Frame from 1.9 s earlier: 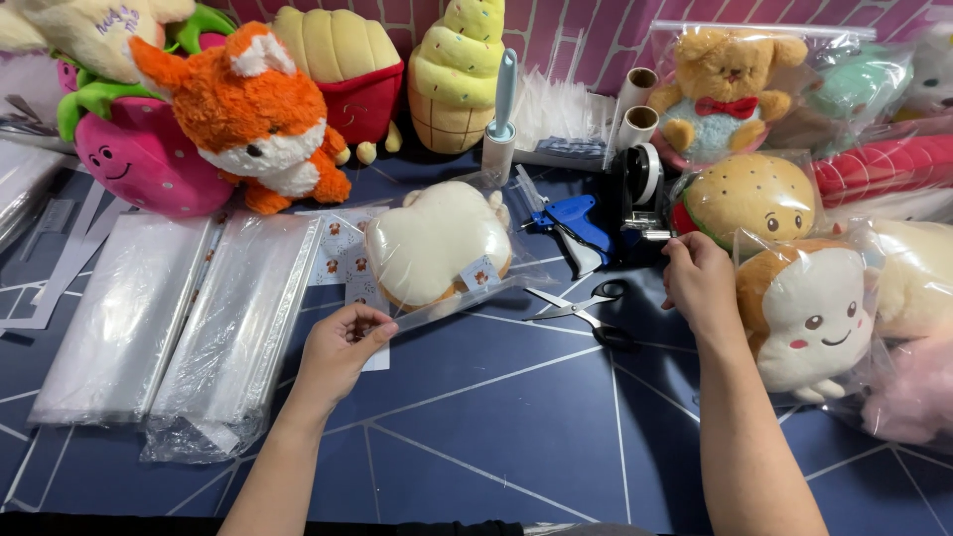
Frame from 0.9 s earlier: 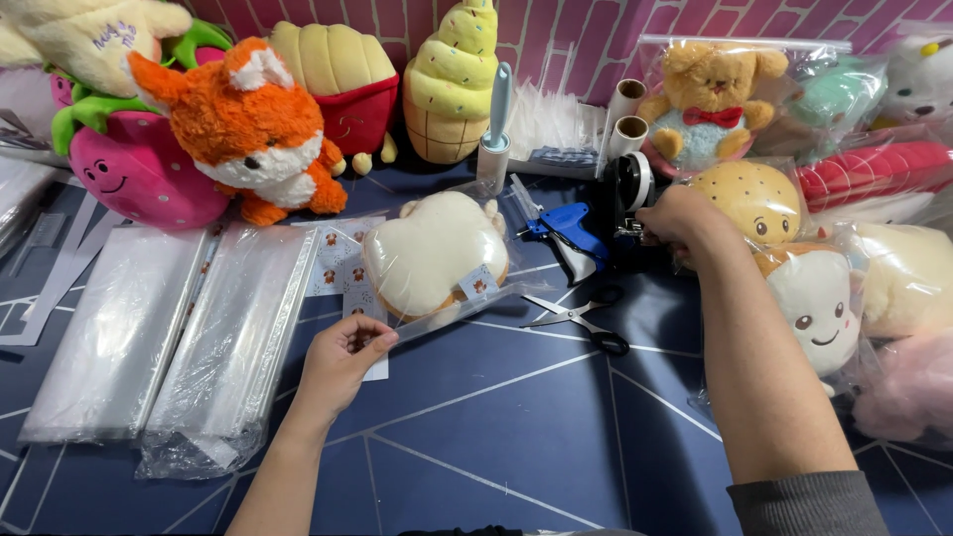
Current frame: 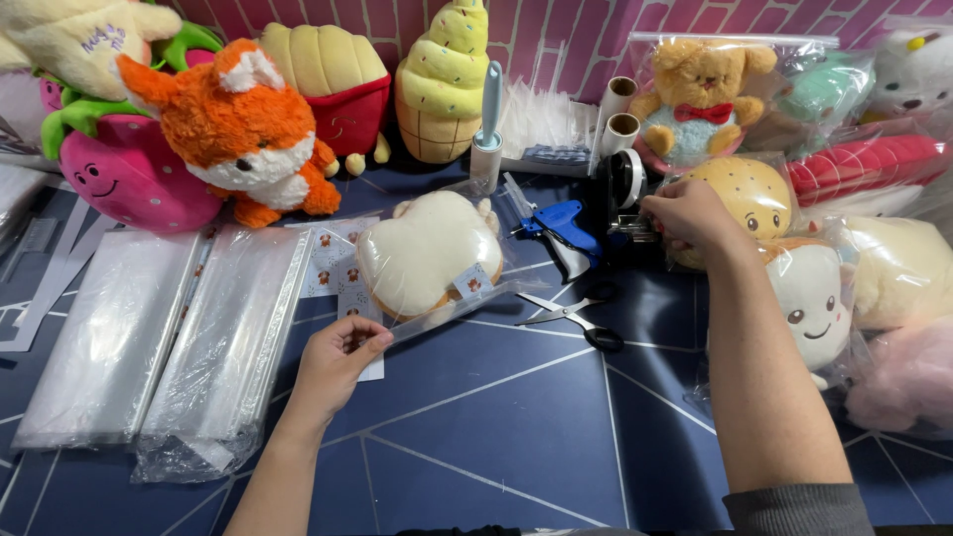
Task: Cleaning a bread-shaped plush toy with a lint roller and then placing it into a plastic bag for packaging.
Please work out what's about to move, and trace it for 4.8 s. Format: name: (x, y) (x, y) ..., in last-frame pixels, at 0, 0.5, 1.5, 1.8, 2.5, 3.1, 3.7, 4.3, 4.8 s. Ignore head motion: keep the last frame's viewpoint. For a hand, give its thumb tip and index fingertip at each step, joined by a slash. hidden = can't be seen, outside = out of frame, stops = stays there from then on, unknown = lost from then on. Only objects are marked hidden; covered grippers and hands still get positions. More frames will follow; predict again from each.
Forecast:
piece of clear tape: hidden (645, 214) (653, 258) (652, 264) (638, 265) (638, 269) (439, 329) (416, 331) (412, 329)
right hand: (649, 206)/(651, 220) (645, 217)/(646, 213) (650, 250)/(669, 252) (650, 255)/(663, 255) (647, 253)/(642, 257) (647, 259)/(643, 262) (442, 334)/(446, 335) (418, 325)/(421, 317) (421, 323)/(418, 315)

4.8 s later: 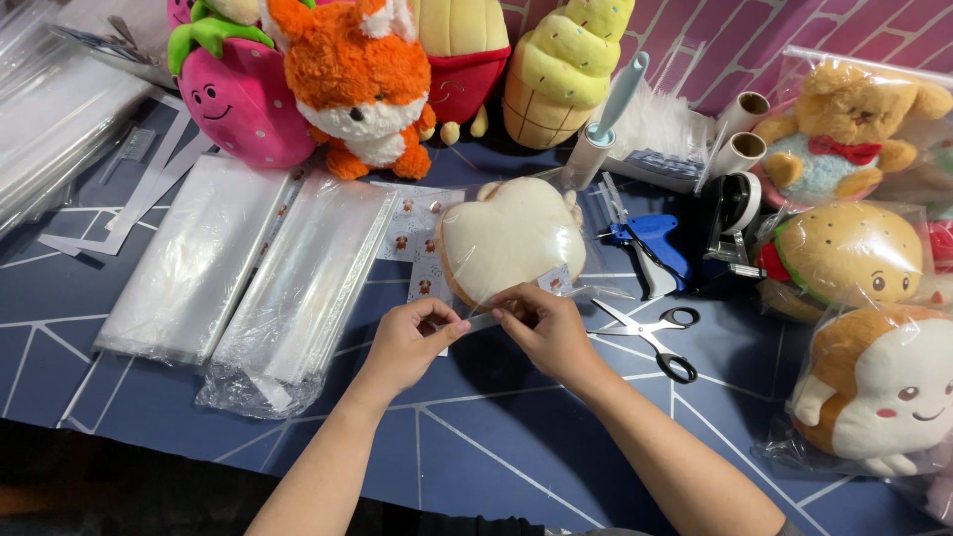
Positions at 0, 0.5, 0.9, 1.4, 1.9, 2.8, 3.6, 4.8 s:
bread plush in clear bag: (509, 244) (505, 242) (498, 243) (500, 213) (588, 276) (591, 313) (640, 355) (899, 469)
bread plush in clear bag: (882, 387) (882, 387) (882, 387) (882, 387) (882, 387) (882, 387) (882, 387) (901, 353)
left hand: (467, 325)/(459, 327) (469, 327)/(462, 330) (467, 326)/(460, 327) (468, 246)/(451, 212) (536, 272)/(538, 235) (537, 270)/(543, 230) (605, 350)/(569, 260) (810, 366)/(811, 316)
right hand: (494, 311)/(492, 303) (496, 305)/(516, 293) (533, 245)/(554, 272) (521, 259)/(516, 202) (648, 263)/(642, 242) (651, 358)/(656, 289) (683, 411)/(720, 342) (913, 528)/outside

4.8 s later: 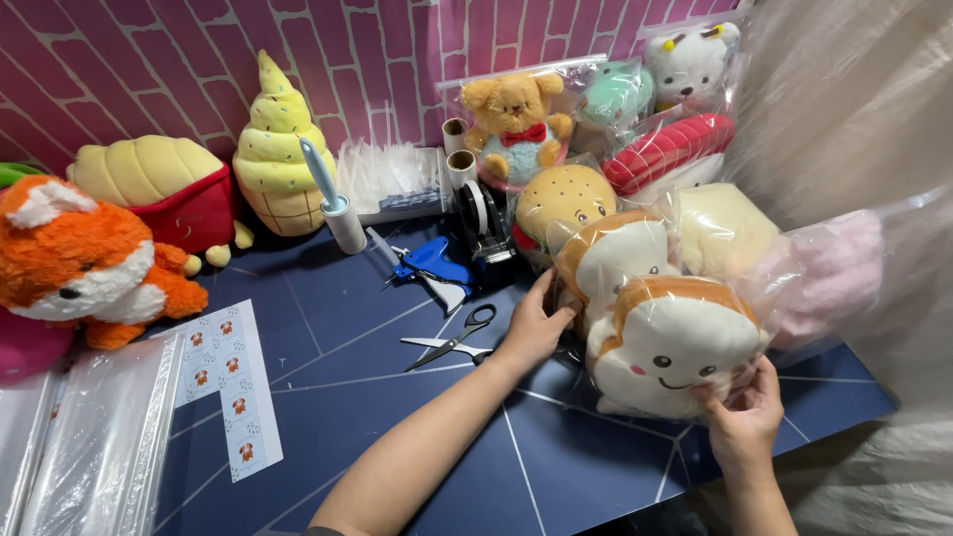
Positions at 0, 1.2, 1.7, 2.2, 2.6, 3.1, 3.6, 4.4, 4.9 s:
bread plush in clear bag: (677, 347) (667, 329) (665, 336) (655, 351) (660, 351) (674, 324) stops
blue dog sticker sheet: (228, 372) (228, 372) (228, 372) (228, 372) (228, 372) (228, 372) (228, 372) (228, 372) (192, 382)
left hand: (577, 303)/(565, 263) (604, 373)/(590, 318) (605, 390)/(582, 330) (596, 397)/(571, 338) (622, 391)/(596, 339) (622, 356)/(611, 309) (628, 385)/(596, 320) (426, 422)/(413, 380) (277, 445)/(248, 405)
right hand: (699, 388)/(741, 347) (674, 382)/(702, 368) (672, 399)/(693, 397) (653, 420)/(664, 434) (664, 421)/(677, 432) (673, 376)/(700, 365) (673, 379)/(678, 392) (579, 424)/(590, 441) (500, 369)/(479, 317)

